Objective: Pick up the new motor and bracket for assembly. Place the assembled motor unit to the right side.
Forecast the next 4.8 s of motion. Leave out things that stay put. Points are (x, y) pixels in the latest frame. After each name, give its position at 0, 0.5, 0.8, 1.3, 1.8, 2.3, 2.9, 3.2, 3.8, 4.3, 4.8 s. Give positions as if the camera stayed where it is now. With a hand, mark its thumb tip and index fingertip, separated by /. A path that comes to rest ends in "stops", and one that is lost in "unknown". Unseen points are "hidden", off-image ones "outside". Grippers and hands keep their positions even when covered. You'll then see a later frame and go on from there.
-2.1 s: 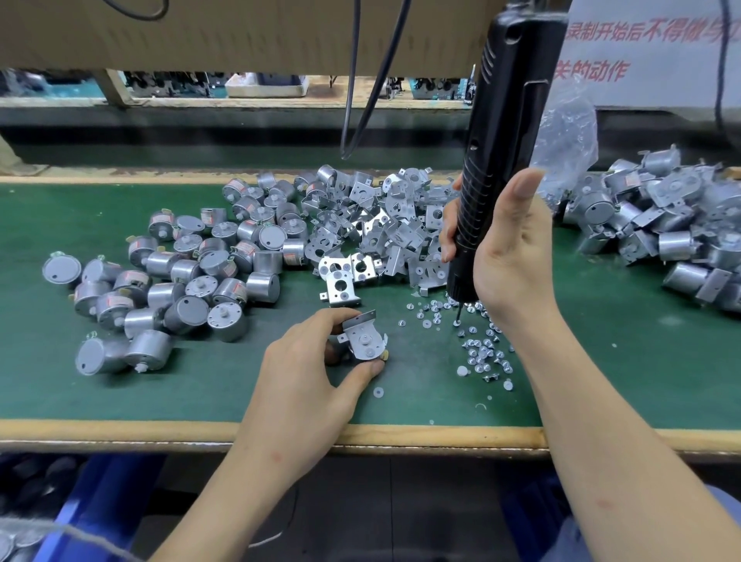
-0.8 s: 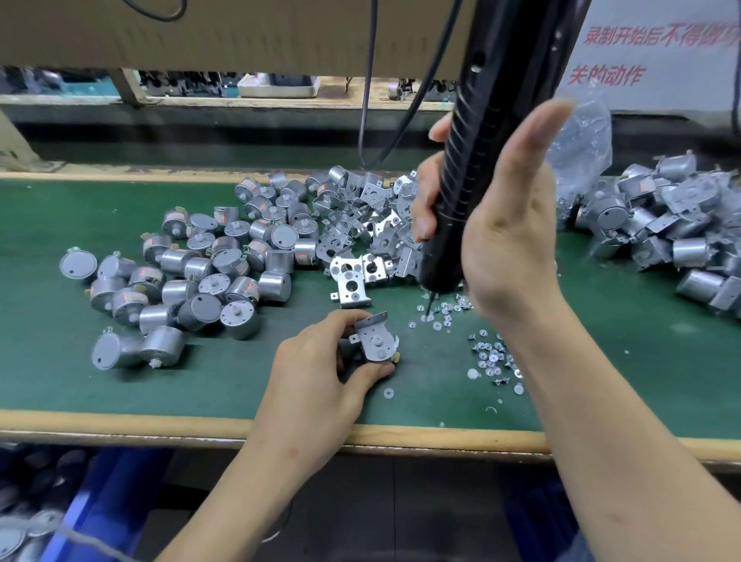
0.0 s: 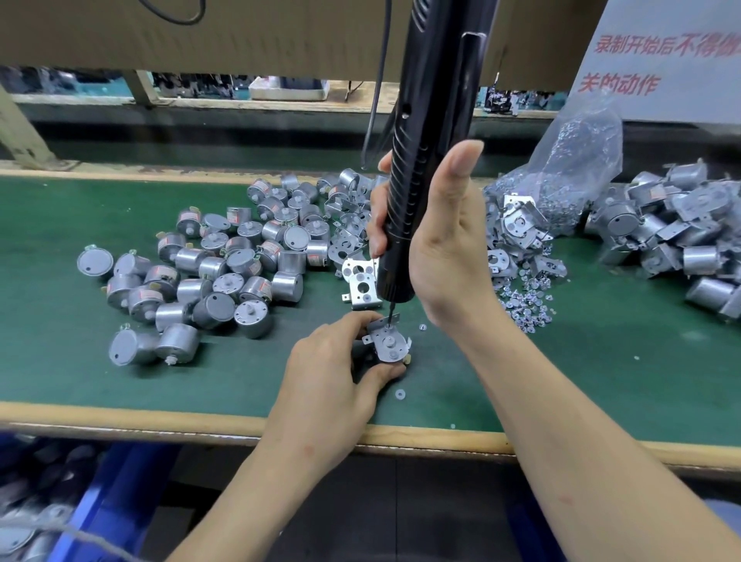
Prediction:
black electric screwdriver: (425, 133) (418, 134) (396, 137) (410, 144) (476, 107) (476, 107) (476, 107) (497, 93) (549, 172) (542, 179) (545, 182)
silver motor with bracket: (388, 344) (388, 344) (389, 344) (390, 343) (410, 341) (662, 263) hidden hidden hidden hidden hidden
silver cylindrical motor: (252, 319) (252, 319) (252, 319) (252, 319) (252, 319) (300, 327) (362, 338) (388, 346) stops
left hand: (401, 365)/(388, 324) (401, 365)/(388, 325) (402, 364)/(389, 322) (402, 361)/(385, 318) (418, 369)/(410, 316) (286, 337)/(248, 315) (365, 369)/(375, 335) (396, 369)/(399, 330) (388, 371)/(394, 327) (388, 371)/(393, 335) (393, 368)/(384, 329)
right hand: (457, 142)/(379, 195) (449, 144)/(370, 189) (422, 147)/(356, 205) (442, 136)/(368, 204) (421, 285)/(427, 267) (668, 236)/(644, 236) (620, 16)/(609, 50) (474, 11)/outside (641, 11)/(530, 90) (628, 23)/(520, 101) (631, 30)/(525, 107)

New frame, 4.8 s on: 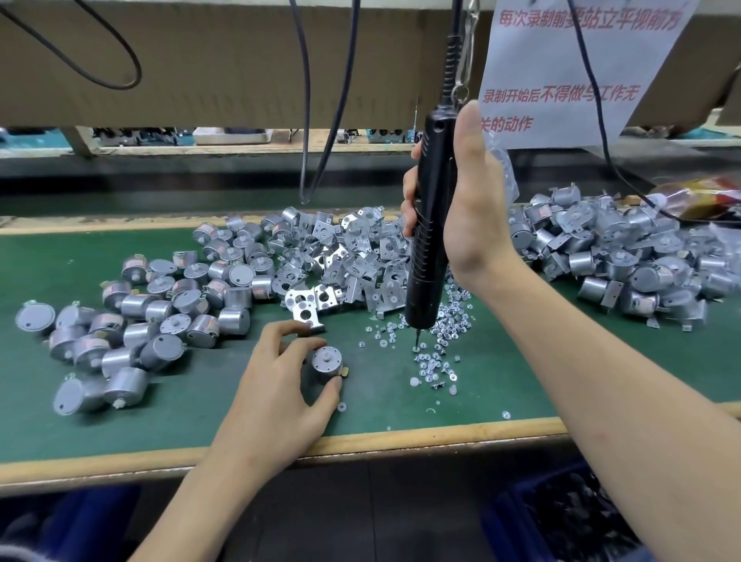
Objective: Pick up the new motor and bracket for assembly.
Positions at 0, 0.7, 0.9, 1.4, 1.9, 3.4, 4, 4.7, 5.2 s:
black electric screwdriver: (432, 217) (397, 226) (396, 227) (400, 226) (399, 227) (340, 194) (320, 209) (319, 211) (393, 203)
metal mounting bracket: (303, 307) (303, 307) (306, 311) (307, 339) (322, 356) stops
left hand: (336, 384)/(326, 350) (301, 326)/(293, 305) (305, 327)/(300, 297) (290, 351)/(295, 341) (302, 367)/(307, 368) (330, 378)/(324, 339) (340, 384)/(321, 354) (341, 377)/(314, 361) (344, 369)/(322, 342)
right hand: (464, 110)/(408, 161) (429, 117)/(373, 168) (428, 125)/(371, 181) (433, 128)/(380, 187) (434, 126)/(379, 185) (376, 78)/(310, 151) (337, 93)/(286, 166) (334, 100)/(309, 174) (421, 83)/(362, 152)

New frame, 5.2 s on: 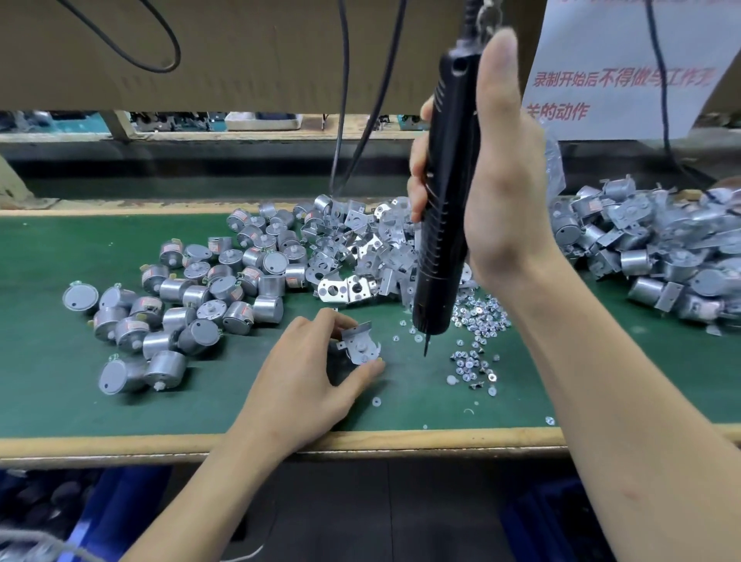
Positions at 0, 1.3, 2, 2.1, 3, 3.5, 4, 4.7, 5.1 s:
black electric screwdriver: (446, 191) (483, 216) (476, 212) (475, 212) (473, 213) (470, 215) (424, 176) (361, 174) (358, 177)
right hand: (491, 58)/(416, 136) (534, 108)/(461, 160) (531, 106)/(454, 159) (527, 106)/(455, 160) (523, 111)/(454, 162) (524, 108)/(450, 162) (475, 66)/(402, 116) (404, 69)/(350, 129) (399, 72)/(348, 132)

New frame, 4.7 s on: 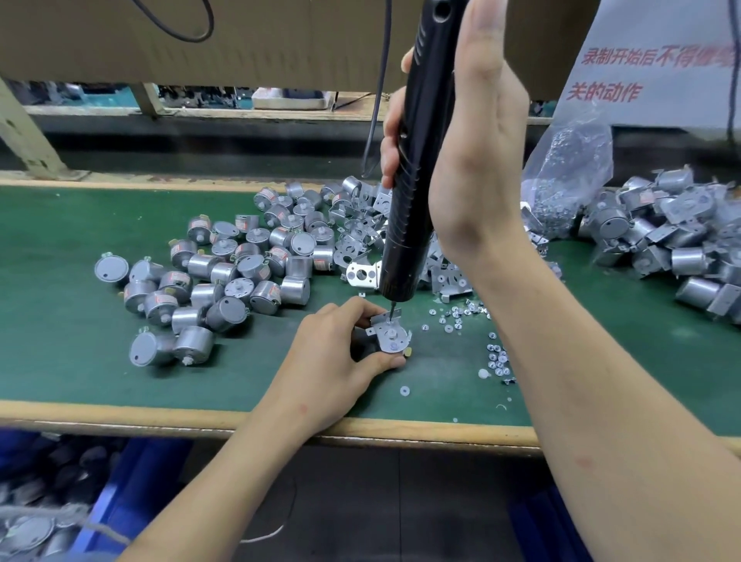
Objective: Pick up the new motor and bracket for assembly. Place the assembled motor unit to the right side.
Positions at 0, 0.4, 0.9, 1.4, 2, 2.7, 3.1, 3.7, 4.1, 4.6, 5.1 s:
black electric screwdriver: (419, 145) (416, 148) (387, 156) (401, 154) (618, 28) (618, 28) (618, 28) (541, 112) (516, 178) (497, 182) (497, 179)
silver cylindrical motor: (227, 315) (227, 315) (227, 315) (227, 315) (227, 315) (232, 311) (253, 304) (372, 351) (380, 342) stops
left hand: (407, 362)/(391, 326) (409, 360)/(391, 321) (405, 358)/(390, 320) (406, 356)/(389, 318) (402, 351)/(393, 309) (218, 333)/(197, 315) (242, 326)/(223, 314) (387, 366)/(390, 332) (386, 362)/(394, 317) (396, 353)/(388, 307) (393, 352)/(384, 316)
right hand: (470, 29)/(400, 99) (464, 32)/(398, 102) (403, 31)/(378, 102) (423, 31)/(388, 109) (422, 252)/(449, 222) unknown

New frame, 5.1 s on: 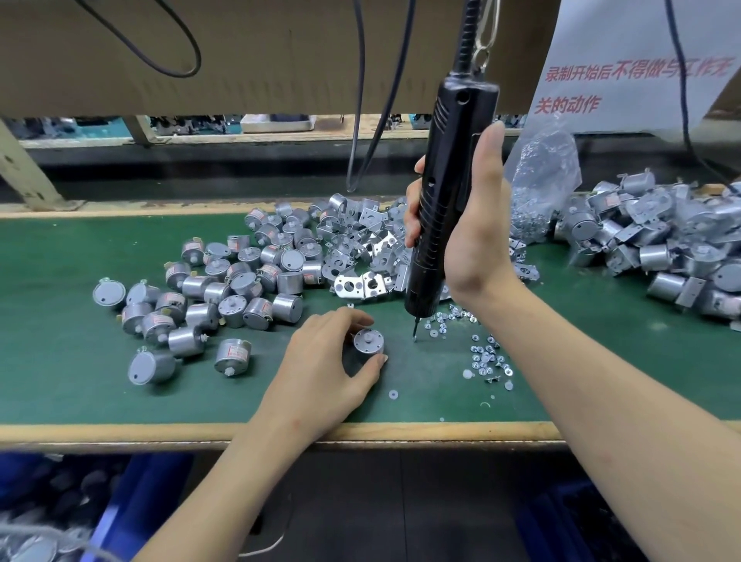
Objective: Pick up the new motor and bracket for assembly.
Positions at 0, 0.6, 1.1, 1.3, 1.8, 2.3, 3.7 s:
black electric screwdriver: (446, 197) (450, 203) (449, 203) (450, 205) (451, 209) stops
metal mounting bracket: (350, 286) (350, 286) (350, 286) (350, 286) (350, 286) (350, 286) (340, 356)
left hand: (381, 358)/(371, 324) (380, 358)/(370, 326) (389, 345)/(365, 310) (396, 361)/(371, 317) (391, 359)/(369, 316) (349, 296)/(345, 283) (377, 363)/(355, 331)
right hand: (482, 131)/(417, 187) (489, 138)/(422, 191) (491, 140)/(422, 197) (494, 138)/(422, 197) (495, 142)/(424, 197) (494, 148)/(426, 204) (500, 151)/(429, 201)

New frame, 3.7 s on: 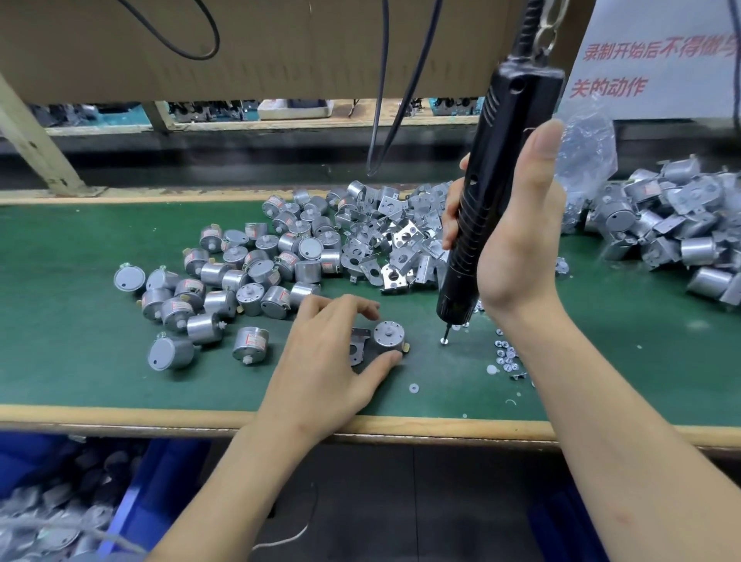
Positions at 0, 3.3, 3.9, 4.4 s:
black electric screwdriver: (491, 193) (397, 168) (468, 131) (492, 157)
metal mounting bracket: (359, 346) (388, 333) (385, 323) (386, 319)
left hand: (398, 355)/(375, 322) (402, 353)/(378, 329) (398, 352)/(392, 310) (389, 331)/(391, 311)
right hand: (543, 129)/(458, 185) (432, 111)/(358, 189) (517, 74)/(419, 137) (539, 108)/(448, 166)

